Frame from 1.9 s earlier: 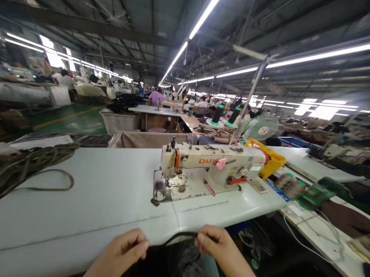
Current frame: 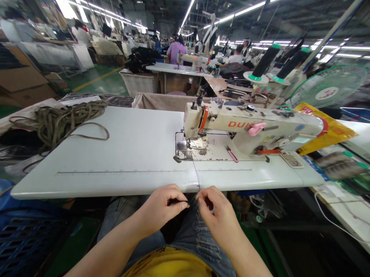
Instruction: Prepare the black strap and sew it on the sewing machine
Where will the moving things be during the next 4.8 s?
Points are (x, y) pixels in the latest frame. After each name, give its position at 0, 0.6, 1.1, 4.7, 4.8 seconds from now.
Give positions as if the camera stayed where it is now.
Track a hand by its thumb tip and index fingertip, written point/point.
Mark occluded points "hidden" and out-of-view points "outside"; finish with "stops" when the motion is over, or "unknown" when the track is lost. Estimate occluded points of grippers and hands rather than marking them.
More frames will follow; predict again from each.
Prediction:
right hand: (200, 199)/(197, 201) (200, 201)/(197, 207) (195, 206)/(188, 205) unknown

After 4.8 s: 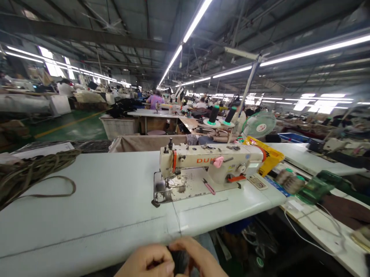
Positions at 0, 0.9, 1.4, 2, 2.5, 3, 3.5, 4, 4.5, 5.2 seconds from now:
black strap: hidden (174, 247) (169, 251) (169, 263) (169, 254) (174, 266) (170, 254) (173, 250) stops
left hand: (177, 258)/(169, 274) (151, 239)/(159, 239) (169, 258)/(168, 263) (170, 275)/(177, 264) (167, 268)/(171, 252) outside/(173, 273) (174, 270)/(177, 252) (180, 274)/(177, 242) (179, 271)/(176, 241) (177, 267)/(176, 246)
right hand: outside/(170, 252) (191, 253)/(192, 269) (185, 250)/(178, 241) (176, 259)/(166, 254) (199, 226)/(197, 231) (180, 253)/(177, 250) (181, 254)/(178, 260) (179, 253)/(176, 262) (181, 252)/(177, 261) (181, 249)/(178, 256)

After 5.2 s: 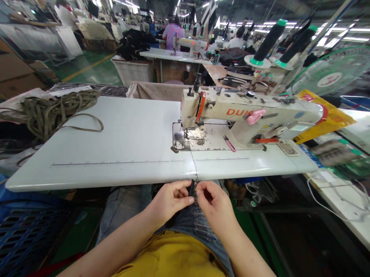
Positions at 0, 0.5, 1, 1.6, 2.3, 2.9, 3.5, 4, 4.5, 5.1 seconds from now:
black strap: (193, 189) (193, 191) (191, 189) (186, 191) (169, 189) (172, 186) (182, 189) (187, 191) stops
left hand: (195, 200)/(194, 185) (191, 198)/(195, 195) (187, 189)/(176, 197) (185, 183)/(177, 191) (164, 173)/(151, 182) (176, 177)/(166, 190) (172, 177)/(159, 186) (176, 186)/(180, 188) (181, 190)/(182, 195) (183, 189)/(182, 194)
right hand: (199, 189)/(197, 193) (216, 176)/(214, 179) (211, 179)/(212, 185) (196, 204)/(195, 215) (208, 199)/(213, 209) (185, 200)/(184, 178) (195, 192)/(197, 206) (199, 191)/(201, 203) (189, 195)/(186, 196) (197, 189)/(192, 191)

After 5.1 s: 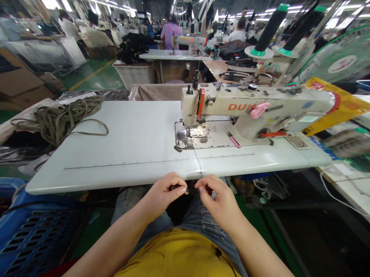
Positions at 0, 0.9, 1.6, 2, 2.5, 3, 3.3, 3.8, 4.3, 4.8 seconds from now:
black strap: (190, 189) (192, 190) (190, 193) (186, 196) (193, 196) (142, 177) (171, 183) (181, 187) (185, 188) (192, 192)
left hand: (187, 187)/(187, 192) (187, 191)/(184, 197) (185, 187)/(184, 194) (188, 194)/(178, 201) (186, 191)/(172, 199) (144, 164)/(133, 174) (174, 173)/(160, 186) (168, 175)/(157, 184) (171, 177)/(163, 186) (175, 193)/(175, 196)
right hand: (202, 187)/(196, 189) (208, 180)/(207, 183) (202, 197)/(201, 206) (192, 204)/(193, 216) (208, 201)/(211, 212) (239, 186)/(244, 197) (207, 191)/(199, 177) (195, 188)/(196, 199) (200, 190)/(203, 201) (212, 190)/(208, 191)

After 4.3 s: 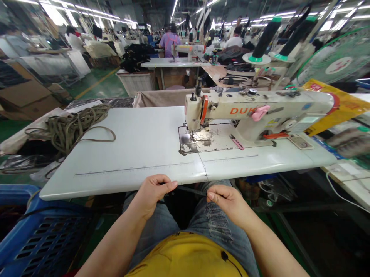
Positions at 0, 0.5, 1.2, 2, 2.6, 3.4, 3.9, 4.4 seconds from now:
black strap: (192, 191) (199, 194) (206, 195) (204, 190) (202, 188) (199, 185) (205, 189) (202, 193)
left hand: (179, 181)/(170, 190) (182, 197)/(183, 199) (197, 199)/(198, 203) (207, 207)/(206, 185) (207, 205)/(202, 180) (200, 197)/(205, 190) (198, 200)/(202, 196) (199, 195)/(195, 204)
right hand: (207, 192)/(210, 203) (219, 192)/(215, 194) (224, 187)/(222, 187) (208, 195)/(210, 203) (209, 193)/(206, 198) (208, 189)/(204, 187) (220, 181)/(218, 183) (207, 187)/(209, 192)

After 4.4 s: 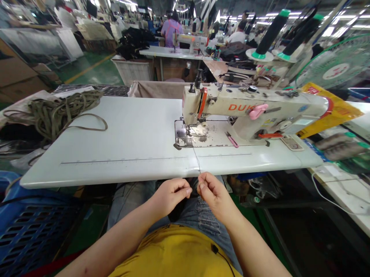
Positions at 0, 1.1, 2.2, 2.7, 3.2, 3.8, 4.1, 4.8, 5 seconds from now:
black strap: (194, 187) (185, 192) (185, 183) (187, 184) (191, 184) (195, 185) (193, 189) (188, 189) (189, 191)
left hand: (191, 189)/(186, 197) (192, 184)/(178, 195) (182, 176)/(177, 188) (173, 174)/(159, 181) (177, 187)/(178, 180) (184, 185)/(186, 189) (189, 190)/(191, 194) (190, 192)/(190, 196) (190, 194)/(189, 198)
right hand: (200, 181)/(201, 186) (189, 205)/(193, 214) (183, 190)/(181, 193) (205, 185)/(206, 198) (215, 187)/(210, 189) (212, 189)/(208, 184) (199, 191)/(193, 186) (195, 192)/(189, 190) (197, 190)/(193, 192)

